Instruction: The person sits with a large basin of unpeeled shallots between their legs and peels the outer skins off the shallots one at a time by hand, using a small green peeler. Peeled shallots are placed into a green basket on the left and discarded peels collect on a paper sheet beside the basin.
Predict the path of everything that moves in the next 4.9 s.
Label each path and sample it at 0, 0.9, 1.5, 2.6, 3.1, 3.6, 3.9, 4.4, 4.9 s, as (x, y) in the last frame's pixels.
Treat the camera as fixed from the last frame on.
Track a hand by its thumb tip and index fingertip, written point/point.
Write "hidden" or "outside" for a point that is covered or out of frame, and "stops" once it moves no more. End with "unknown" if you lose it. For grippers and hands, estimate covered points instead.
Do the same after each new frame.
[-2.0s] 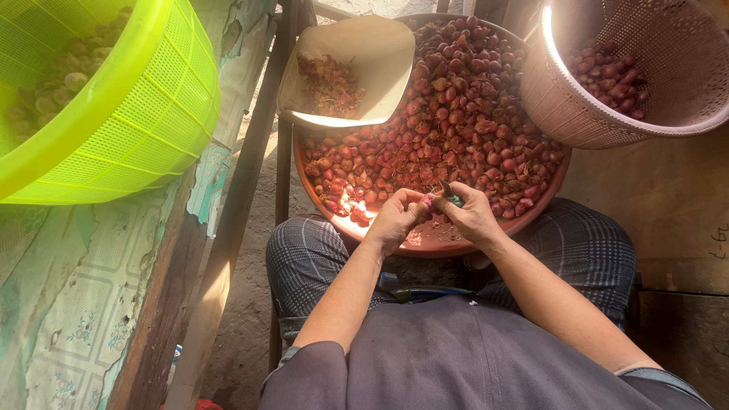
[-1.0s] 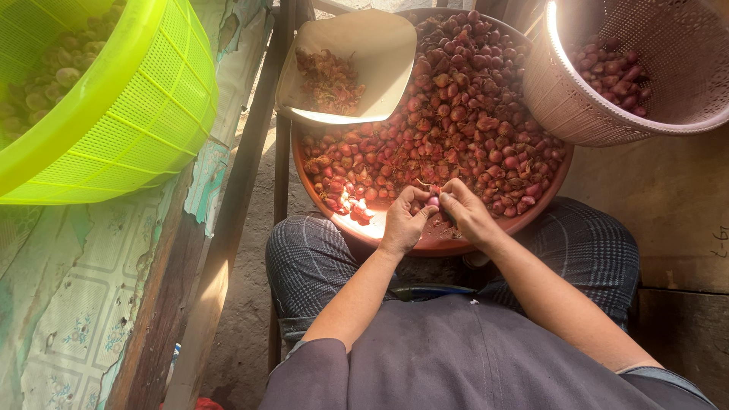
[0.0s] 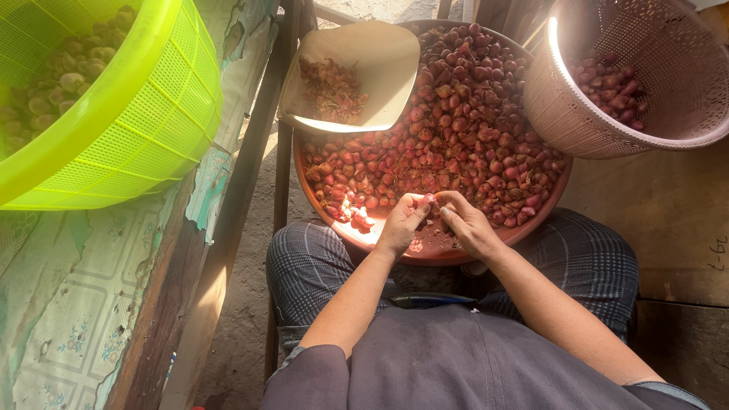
small green-handled peeling knife: (442, 208) (456, 204) (505, 193) (461, 195) (449, 200) (439, 203) (456, 192) (454, 212) (452, 212)
red shallot: (428, 200) (427, 207) (474, 187) hidden hidden hidden hidden hidden hidden
red shallot: hidden hidden hidden hidden hidden (419, 210) (427, 200) (418, 196) (426, 195)
left hand: (427, 204)/(430, 203) (430, 216)/(432, 200) (447, 193)/(440, 163) (418, 198)/(416, 198) (409, 204)/(415, 196) (425, 198)/(425, 196) (436, 201)/(435, 197) (425, 198)/(421, 190) (425, 198)/(422, 189)
right hand: (443, 210)/(435, 200) (449, 209)/(452, 196) (491, 180)/(478, 173) (442, 200)/(441, 183) (433, 203)/(432, 191) (432, 209)/(429, 208) (438, 193)/(436, 192) (450, 195)/(439, 183) (446, 196)/(436, 186)

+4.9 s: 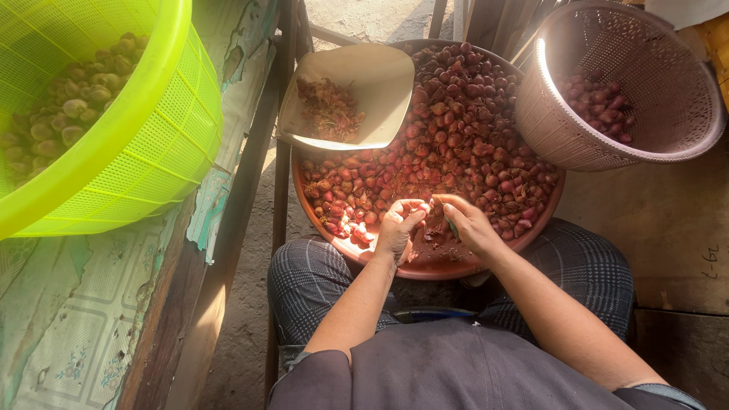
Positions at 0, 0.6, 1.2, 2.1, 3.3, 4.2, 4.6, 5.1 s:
small green-handled peeling knife: (450, 224) (439, 223) (444, 225) (441, 213) (459, 208) (602, 112) (479, 199) (435, 221)
red shallot: (424, 208) (422, 214) (424, 212) (421, 208) (443, 212) (587, 100) hidden hidden
left hand: (423, 211)/(419, 202) (426, 213)/(422, 211) (430, 215)/(423, 208) (420, 214)/(414, 199) (408, 203)/(411, 203) (382, 205)/(383, 198) (374, 234)/(374, 234) (403, 212)/(404, 210)
right hand: (444, 208)/(433, 199) (438, 217)/(433, 212) (441, 214)/(429, 208) (437, 212)/(429, 205) (440, 218)/(440, 209) (588, 85)/(580, 93) (462, 199)/(455, 177) (415, 234)/(413, 221)

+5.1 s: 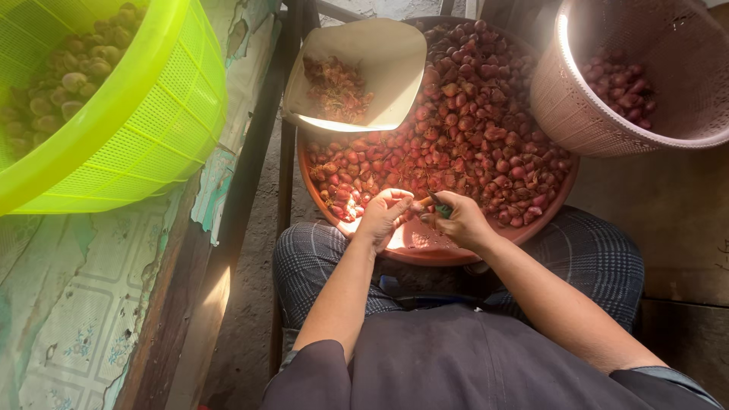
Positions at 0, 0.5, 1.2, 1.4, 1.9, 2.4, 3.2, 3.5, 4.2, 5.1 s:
small green-handled peeling knife: (441, 207) (454, 195) (440, 204) (438, 202) (450, 203) (473, 191) (464, 196) (443, 207) (447, 199) (468, 194)
red shallot: (415, 206) (419, 203) (423, 198) (425, 199) (428, 199) (452, 193) hidden hidden hidden hidden
red shallot: hidden hidden hidden hidden hidden (421, 212) (429, 200) (428, 198) (435, 200) hidden
left hand: (409, 197)/(410, 195) (418, 199)/(409, 187) (428, 200)/(420, 197) (431, 202)/(423, 201) (420, 196)/(421, 192) (417, 195)/(420, 194) (429, 196)/(428, 190) (421, 192)/(423, 193) (434, 200)/(434, 203) (393, 192)/(392, 188)
right hand: (421, 219)/(418, 207) (435, 205)/(437, 200) (436, 205)/(432, 193) (439, 204)/(437, 199) (442, 206)/(439, 190) (449, 191)/(447, 185) (450, 195)/(447, 178) (441, 208)/(435, 191) (445, 199)/(441, 193) (452, 200)/(453, 185)

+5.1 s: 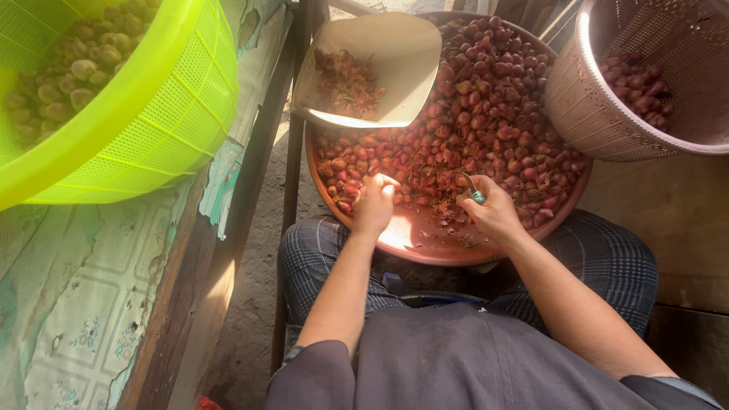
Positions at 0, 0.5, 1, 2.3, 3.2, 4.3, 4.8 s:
small green-handled peeling knife: (475, 194) (451, 206) (436, 203) (471, 195) (470, 210) (443, 200) (439, 202)
red shallot: hidden (431, 198) (427, 196) (440, 202) (447, 193) hidden hidden
left hand: (399, 189)/(398, 186) (421, 203)/(414, 199) (430, 200)/(424, 195) (437, 204)/(434, 194) (426, 189)/(445, 181) (423, 196)/(421, 185) (428, 199)/(424, 197)
right hand: (459, 199)/(461, 184) (436, 213)/(434, 198) (440, 209)/(434, 194) (456, 196)/(453, 195) (465, 196)/(451, 184) (445, 201)/(435, 185) (440, 204)/(433, 197)

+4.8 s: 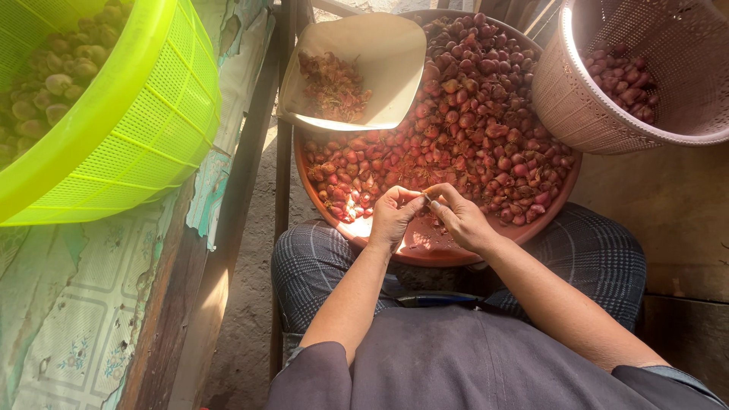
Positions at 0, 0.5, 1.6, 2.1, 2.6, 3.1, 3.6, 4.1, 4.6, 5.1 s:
small green-handled peeling knife: (432, 202) (448, 215) (453, 193) (457, 193) (453, 199) (467, 191) (446, 205) (442, 208) (434, 204) (436, 203)
red shallot: (421, 200) (425, 198) (439, 199) hidden hidden hidden hidden hidden hidden hidden
left hand: (421, 198)/(417, 196) (426, 201)/(424, 193) (431, 209)/(420, 193) (413, 206)/(413, 197) (415, 199)/(416, 196) (404, 215)/(399, 206) (426, 208)/(424, 205) (430, 207)/(425, 205) (422, 201)/(416, 192) (425, 205)/(419, 196)
right hand: (433, 203)/(426, 196) (443, 203)/(432, 190) (437, 197)/(435, 198) (443, 201)/(445, 186) (441, 204)/(441, 193) (449, 198)/(448, 190) (431, 209)/(429, 205) (439, 214)/(427, 198) (439, 208)/(431, 190) (437, 207)/(430, 197)

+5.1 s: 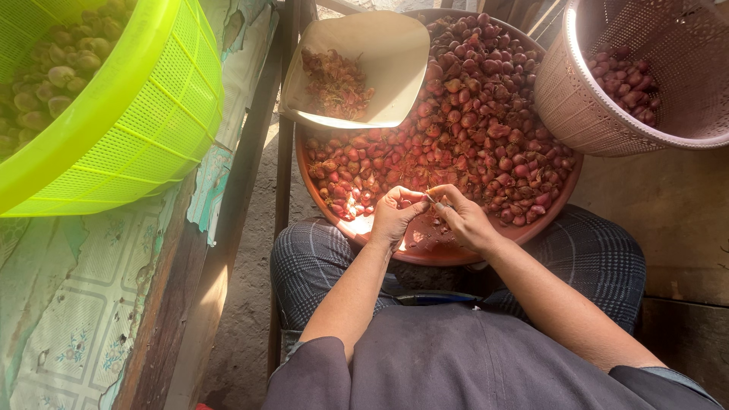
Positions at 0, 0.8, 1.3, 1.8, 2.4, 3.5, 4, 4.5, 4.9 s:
small green-handled peeling knife: (436, 203) (460, 197) (438, 208) (443, 197) (440, 201) (549, 160) (514, 167) (452, 203) (457, 200)
red shallot: hidden hidden (410, 205) (425, 205) (423, 199) (518, 149) hidden hidden hidden
left hand: (425, 204)/(419, 196) (385, 187)/(387, 183) (409, 207)/(413, 204) (426, 211)/(427, 206) (426, 198)/(427, 197) (417, 181)/(415, 167) (410, 200)/(409, 198) (428, 196)/(428, 196) (431, 199)/(429, 193)
right hand: (437, 206)/(430, 196) (446, 201)/(447, 178) (424, 219)/(419, 200) (428, 203)/(428, 203) (436, 203)/(433, 192) (539, 144)/(528, 148) (504, 159)/(500, 145) (434, 205)/(431, 200) (435, 204)/(434, 196)

